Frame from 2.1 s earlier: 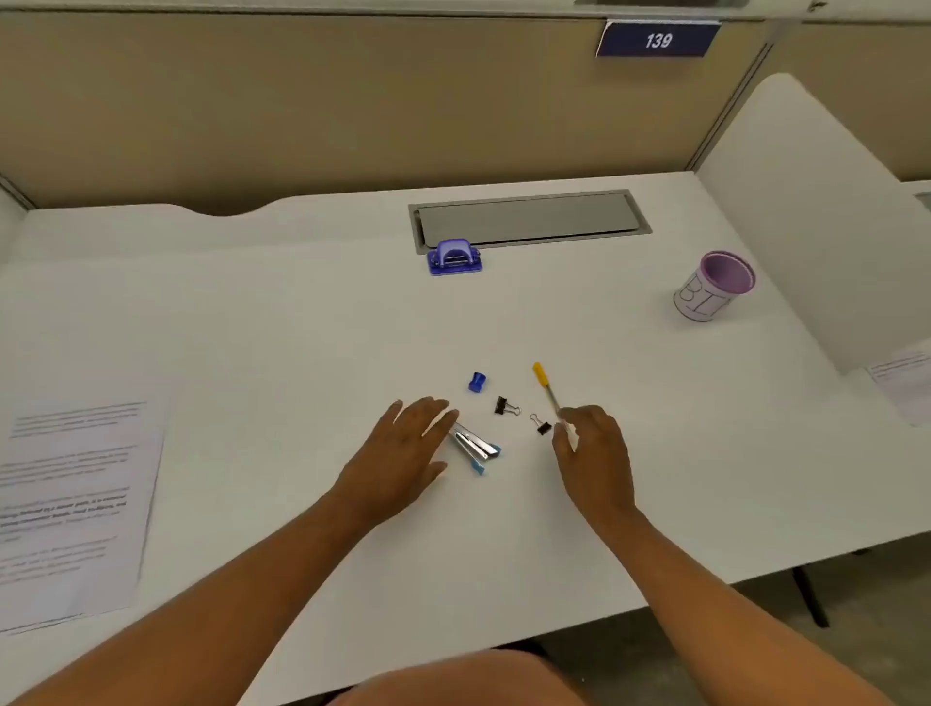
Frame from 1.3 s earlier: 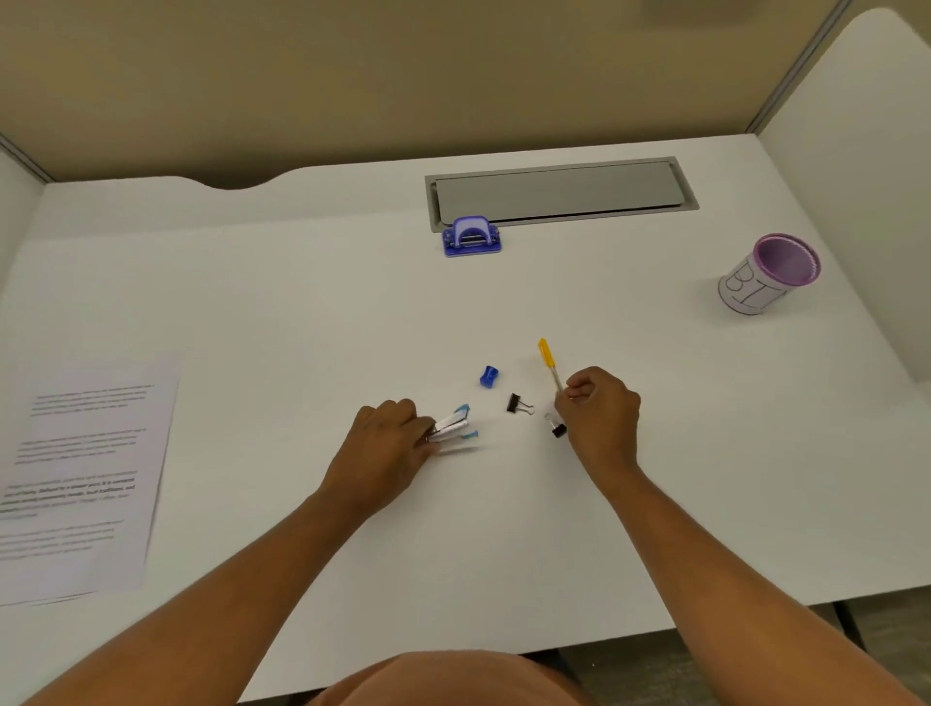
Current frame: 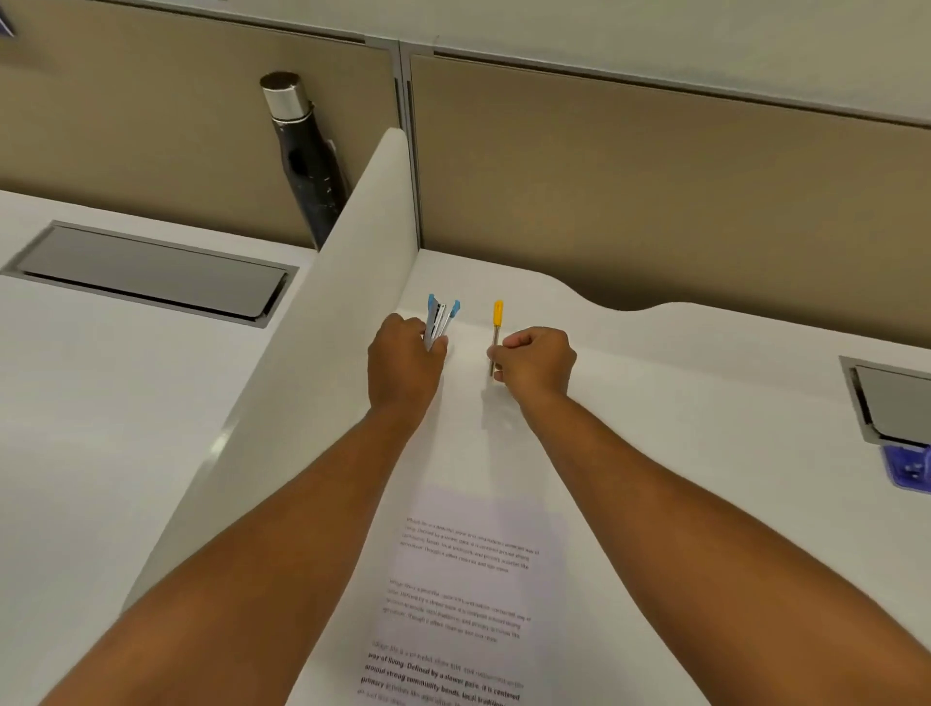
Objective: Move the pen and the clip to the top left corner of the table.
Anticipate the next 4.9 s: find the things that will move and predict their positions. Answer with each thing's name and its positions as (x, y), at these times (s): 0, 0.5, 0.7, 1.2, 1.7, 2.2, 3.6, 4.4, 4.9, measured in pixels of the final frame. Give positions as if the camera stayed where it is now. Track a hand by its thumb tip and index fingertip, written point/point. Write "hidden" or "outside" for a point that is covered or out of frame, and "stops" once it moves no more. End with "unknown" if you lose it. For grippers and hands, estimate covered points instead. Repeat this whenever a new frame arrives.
small silver and blue stapler: (438, 322) (437, 297) stops
pen with yellow cap: (495, 341) (471, 309) stops
left hand: (437, 334)/(424, 344) (436, 304)/(421, 306) (443, 306)/(423, 310) (451, 330)/(418, 316) (680, 584)/(633, 487) outside outside outside outside
right hand: (488, 348)/(501, 347) (469, 309)/(478, 309) (468, 310)/(477, 312) (499, 325)/(504, 340) (687, 572)/(719, 513) outside outside outside outside

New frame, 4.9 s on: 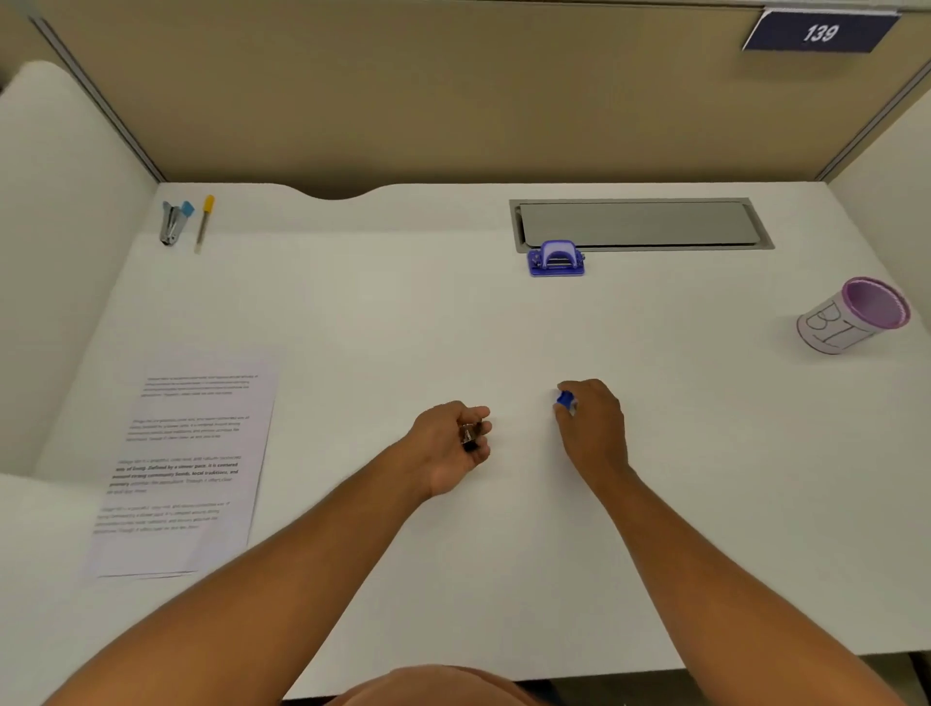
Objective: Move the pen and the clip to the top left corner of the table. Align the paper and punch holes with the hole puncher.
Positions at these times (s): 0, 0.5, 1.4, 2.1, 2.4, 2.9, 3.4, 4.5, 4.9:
small blue sharpener: (566, 399) (416, 358) (247, 202) (232, 209) stops
larger black binder clip: (467, 432) hidden hidden (234, 228) stops
smaller black binder clip: (470, 445) hidden hidden (219, 241) stops
stack of printed paper: (189, 466) (189, 466) (189, 466) (189, 466) (189, 466) (189, 466) (189, 466) (209, 455) (213, 449)
left hand: (474, 426)/(491, 420) (347, 367)/(350, 355) (221, 219)/(231, 212) (223, 237)/(214, 228) (224, 227)/(216, 218) (155, 349)/(158, 340) (205, 493)/(190, 434) (212, 510)/(209, 448) (191, 498)/(187, 438)
right hand: (562, 408)/(562, 390) (406, 365)/(412, 353) (245, 208)/(241, 192) (235, 211)/(232, 184) (237, 207)/(241, 179) (255, 324)/(251, 307) (241, 387)/(260, 350) (245, 364)/(254, 351) (261, 362)/(265, 349)

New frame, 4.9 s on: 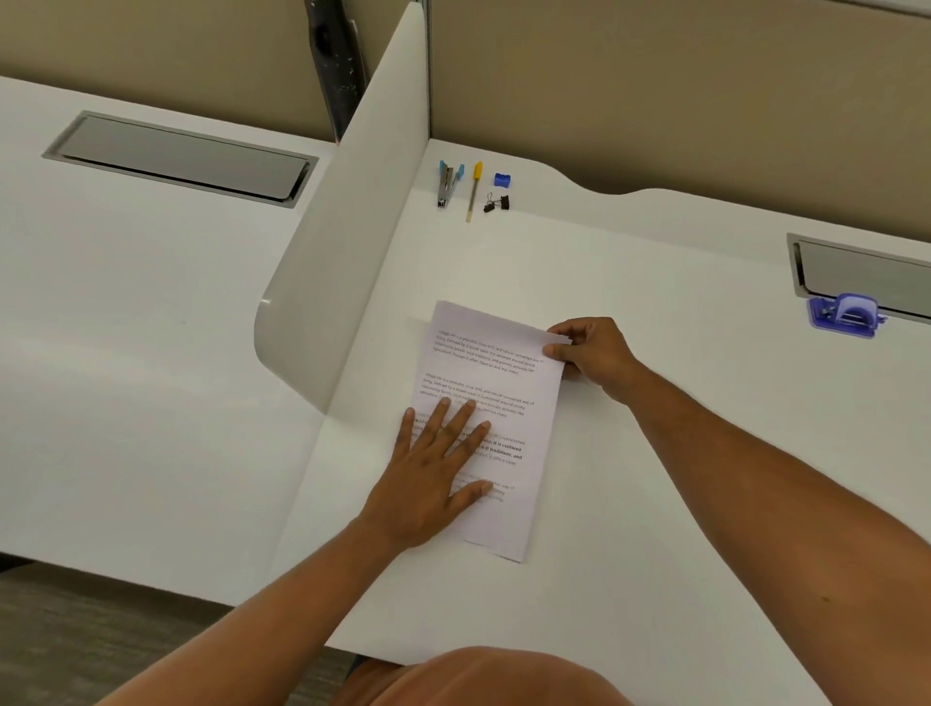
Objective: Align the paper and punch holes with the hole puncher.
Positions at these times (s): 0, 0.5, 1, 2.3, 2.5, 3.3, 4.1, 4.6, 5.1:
stack of printed paper: (483, 429) (552, 376) (706, 438) (852, 399) (844, 392) (842, 381) (841, 371) (845, 372) (851, 371)
left hand: (485, 480)/(481, 418) (471, 417)/(431, 387) (612, 447)/(614, 429) (783, 364)/(768, 357) (773, 358)/(756, 351) (767, 347)/(757, 339) (771, 337)/(755, 330) (843, 411)/(836, 422) (888, 410)/(852, 399)
right hand: (547, 356)/(548, 343) (662, 376)/(666, 364) (849, 480)/(848, 451) outside outside outside outside outside outside

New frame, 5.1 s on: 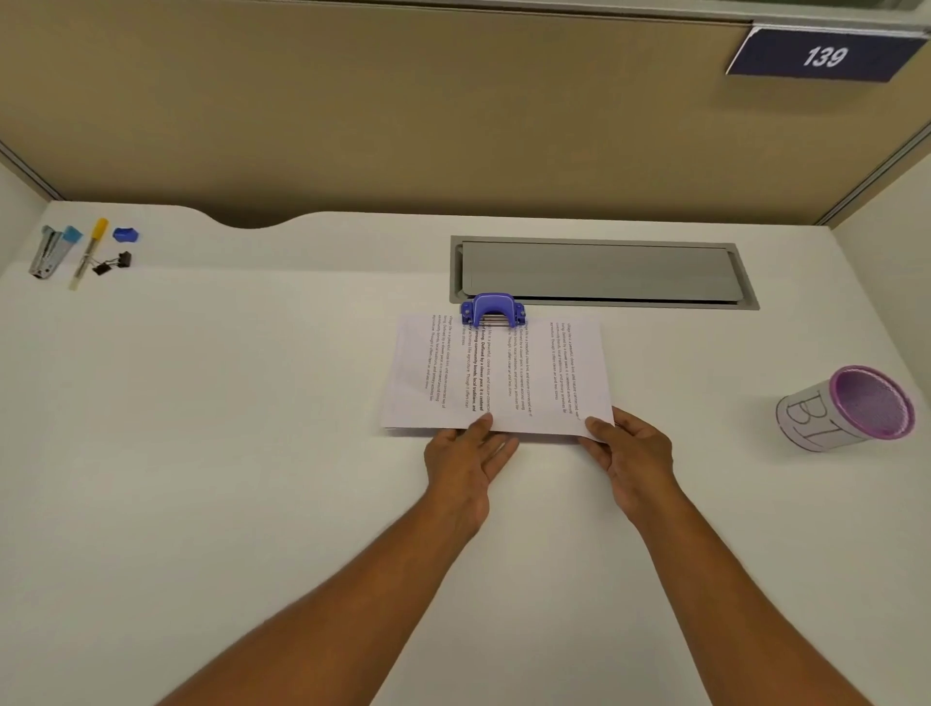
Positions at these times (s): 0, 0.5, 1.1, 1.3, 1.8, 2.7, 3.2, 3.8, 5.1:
stack of printed paper: (498, 374) (496, 376) (482, 378) (483, 378) (483, 379) (492, 377) (483, 379) (489, 409) (489, 501)
left hand: (495, 418)/(482, 408) (491, 431)/(479, 415) (489, 426)/(471, 407) (489, 426)/(473, 409) (489, 427)/(471, 406) (489, 428)/(474, 410) (488, 429)/(474, 411) (478, 470)/(465, 451) (351, 503)/(365, 488)
right hand: (587, 425)/(591, 408) (620, 408)/(617, 407) (466, 335)/(490, 288) (465, 337)/(489, 291) (472, 339)/(488, 291) (481, 331)/(484, 296) (482, 345)/(489, 290) (504, 321)/(510, 277) (598, 506)/(596, 473)

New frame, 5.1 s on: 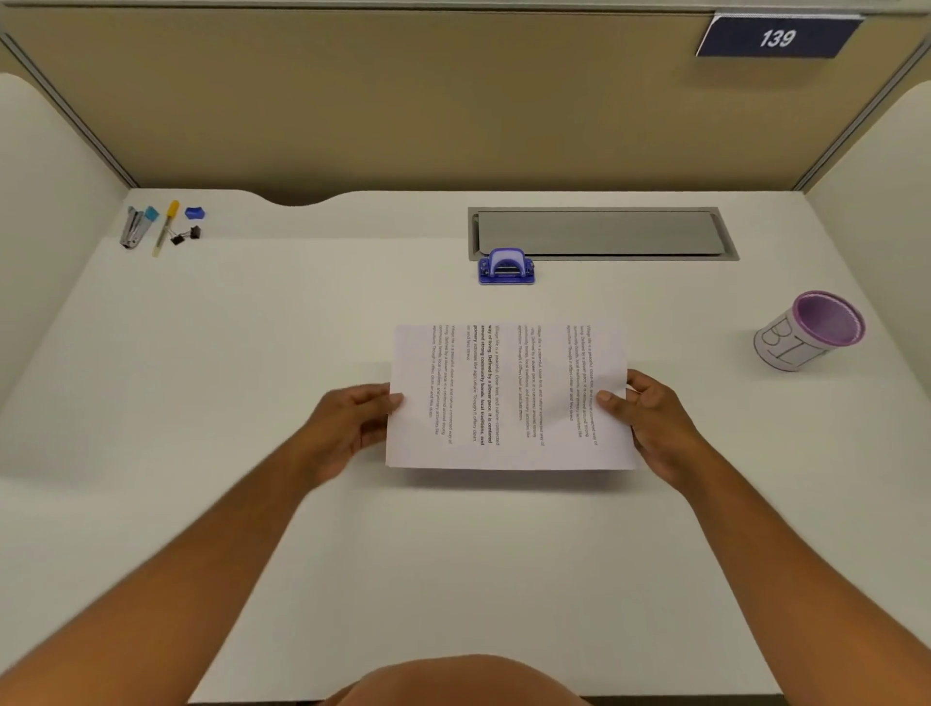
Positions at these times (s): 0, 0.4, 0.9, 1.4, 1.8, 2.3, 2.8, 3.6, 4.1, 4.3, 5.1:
stack of printed paper: (509, 396) (540, 342) (554, 337) (553, 335) (535, 341) (421, 369) (241, 416) (165, 454) (157, 454) (151, 462) (151, 462)
left hand: (399, 396)/(409, 391) (420, 363)/(423, 351) (426, 353)/(430, 340) (425, 354)/(429, 338) (417, 378)/(421, 364) (323, 456)/(324, 451) (165, 545)/(166, 543) (119, 563)/(117, 568) (79, 565)/(74, 579) (138, 526)/(132, 484) (154, 531)/(142, 469)
right hand: (598, 396)/(596, 375) (635, 358)/(640, 338) (649, 358)/(657, 336) (650, 356)/(663, 339) (636, 333)/(642, 307) (492, 311)/(494, 297) (273, 328)/(273, 316) (188, 364)/(187, 357) (190, 362)/(199, 346) (171, 381)/(179, 348) (158, 411)/(171, 368)

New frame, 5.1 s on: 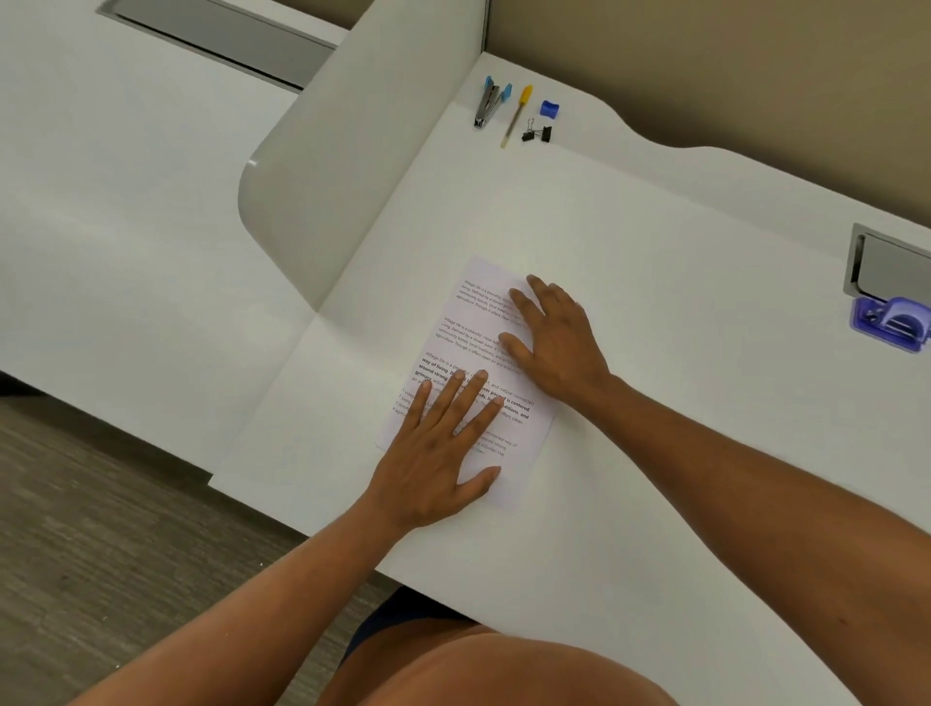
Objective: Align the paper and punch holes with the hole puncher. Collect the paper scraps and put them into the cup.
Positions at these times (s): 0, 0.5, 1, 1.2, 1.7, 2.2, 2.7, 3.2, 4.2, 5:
tiny paper scraps: (868, 509) (868, 509) (868, 509) (868, 509) (868, 509) (868, 509) (856, 528) (835, 515) (790, 490) (802, 487)
left hand: (497, 461)/(493, 393) (662, 434)/(651, 352) (918, 564)/(910, 470) (908, 575)/(895, 486) (847, 543)/(827, 470) (855, 523)/(848, 461) (868, 580)/(856, 508) (880, 582)/(858, 508) (817, 486)/(829, 479) (818, 474)/(849, 484)
right hand: (506, 334)/(518, 291) (672, 394)/(710, 345) (928, 545)/outside outside (902, 543)/outside (913, 528)/(918, 487) (893, 568)/(882, 525) (889, 583)/(889, 525) (862, 560)/(848, 512) (876, 549)/(859, 542)

